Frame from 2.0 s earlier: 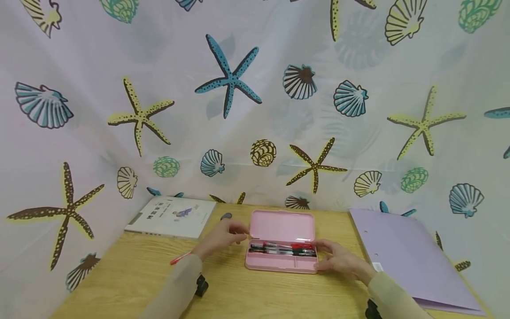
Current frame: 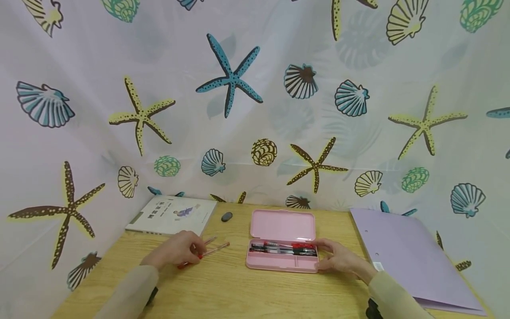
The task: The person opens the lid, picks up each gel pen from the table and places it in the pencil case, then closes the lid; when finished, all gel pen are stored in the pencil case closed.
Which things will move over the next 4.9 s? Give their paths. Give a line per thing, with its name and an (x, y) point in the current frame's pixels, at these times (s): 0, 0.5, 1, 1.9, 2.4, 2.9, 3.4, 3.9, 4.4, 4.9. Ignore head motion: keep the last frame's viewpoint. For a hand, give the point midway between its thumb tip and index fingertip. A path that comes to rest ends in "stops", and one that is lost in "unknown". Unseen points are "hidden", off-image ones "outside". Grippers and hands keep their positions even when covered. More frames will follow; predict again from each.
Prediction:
red gel pen: (204, 254) (208, 253) (221, 241) (252, 239) (272, 245) (276, 247) stops
left hand: (196, 247) (200, 244) (212, 233) (238, 231) (252, 236) (256, 238) (257, 238) (257, 234) (247, 226) (242, 233)

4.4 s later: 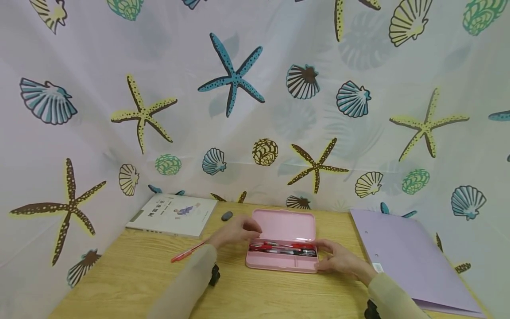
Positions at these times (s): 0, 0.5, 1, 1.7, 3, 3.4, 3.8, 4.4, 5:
red gel pen: (193, 249) (193, 249) (193, 249) (193, 249) (193, 249) (193, 249) (196, 248) (202, 255) (216, 247)
left hand: (247, 226) (242, 233) (245, 234) (248, 236) (211, 227) (197, 234) (191, 239) (188, 247) (204, 240)

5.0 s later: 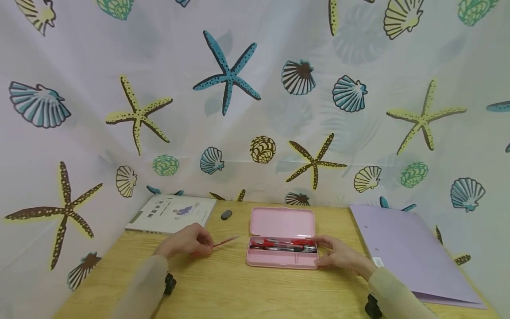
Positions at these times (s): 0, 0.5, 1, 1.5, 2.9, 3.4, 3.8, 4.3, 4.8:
red gel pen: (214, 246) (233, 235) (255, 235) (274, 237) (278, 239) stops
left hand: (204, 239) (220, 228) (239, 227) (252, 228) (256, 229) (255, 224) (250, 212) (243, 202) (243, 200)

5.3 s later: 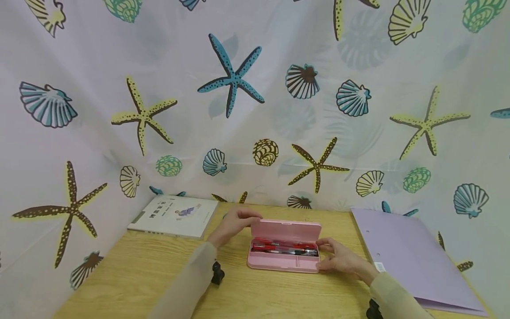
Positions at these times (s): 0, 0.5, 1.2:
left hand: (248, 211) (254, 232) unknown

